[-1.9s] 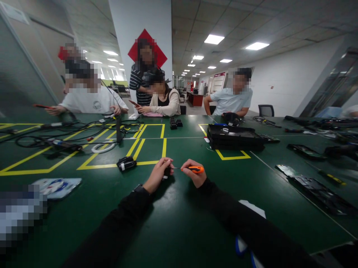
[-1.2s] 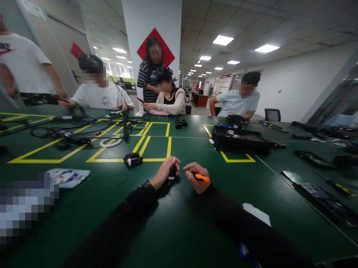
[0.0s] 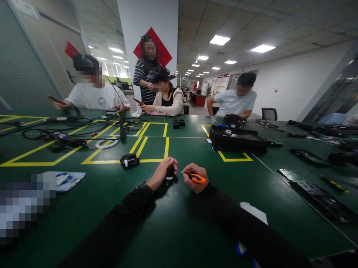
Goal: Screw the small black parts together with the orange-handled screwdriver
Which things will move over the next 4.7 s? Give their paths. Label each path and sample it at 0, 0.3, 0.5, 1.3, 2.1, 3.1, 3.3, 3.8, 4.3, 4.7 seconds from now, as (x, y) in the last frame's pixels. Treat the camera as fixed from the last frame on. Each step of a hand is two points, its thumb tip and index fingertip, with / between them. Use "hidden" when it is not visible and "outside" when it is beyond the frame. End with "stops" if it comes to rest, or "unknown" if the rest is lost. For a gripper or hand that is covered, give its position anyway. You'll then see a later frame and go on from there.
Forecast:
orange-handled screwdriver: (195, 177) (197, 175) (198, 174) (197, 169) (195, 172) (197, 168) stops
right hand: (185, 176)/(183, 174) (186, 172)/(183, 171) (186, 172)/(186, 168) (184, 170)/(187, 169) (185, 173)/(186, 171) (186, 167)/(189, 167) stops

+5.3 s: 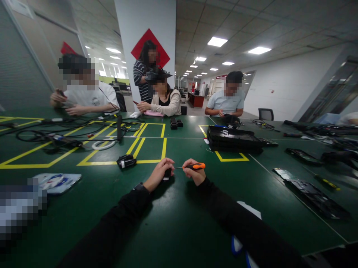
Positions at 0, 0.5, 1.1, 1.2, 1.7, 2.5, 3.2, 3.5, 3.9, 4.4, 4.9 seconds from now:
orange-handled screwdriver: (194, 167) (192, 172) (193, 170) (194, 171) (194, 175) (192, 173) (193, 171) stops

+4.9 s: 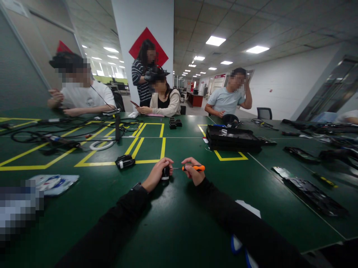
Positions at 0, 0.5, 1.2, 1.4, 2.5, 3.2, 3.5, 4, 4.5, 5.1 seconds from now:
orange-handled screwdriver: (192, 168) (193, 169) (193, 168) (193, 169) (193, 169) (196, 168) (198, 165) (185, 177) (181, 181) (181, 181)
small black part with white label: (166, 173) (166, 173) (166, 173) (166, 173) (166, 173) (166, 173) (166, 170) (171, 172) (176, 175) (175, 175)
left hand: (169, 162)/(173, 163) (169, 162)/(173, 162) (170, 162)/(173, 162) (169, 162)/(173, 162) (169, 162)/(173, 163) (172, 164)/(174, 162) (173, 164)/(174, 162) (177, 177)/(180, 177) (176, 178)/(177, 176) (175, 167)/(176, 156)
right hand: (186, 166)/(183, 165) (184, 167)/(182, 165) (183, 168)/(185, 167) (184, 170)/(184, 170) (185, 167)/(186, 167) (189, 165)/(189, 165) (192, 162)/(191, 162) (185, 175)/(179, 173) (186, 174)/(178, 172) (172, 182)/(171, 173)

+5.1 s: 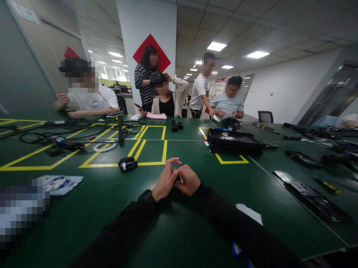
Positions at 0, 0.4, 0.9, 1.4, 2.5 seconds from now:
small black part with white label: (177, 177) (191, 163) (190, 168) stops
left hand: (177, 170)/(178, 159) (172, 183)/(172, 177) (173, 178)/(171, 178) (171, 174)/(175, 171) (181, 175)/(181, 170)
right hand: (174, 185)/(173, 176) (193, 163)/(194, 161) (195, 162)/(192, 160) (191, 159)/(190, 154) (202, 164)/(201, 160)

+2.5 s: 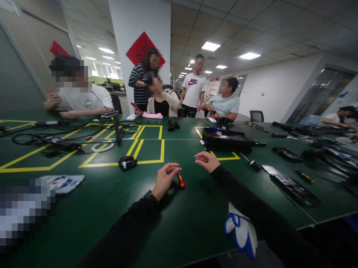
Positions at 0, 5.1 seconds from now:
orange-handled screwdriver: (181, 180) (145, 166)
right hand: (198, 160)/(197, 157) (143, 169)/(142, 166)

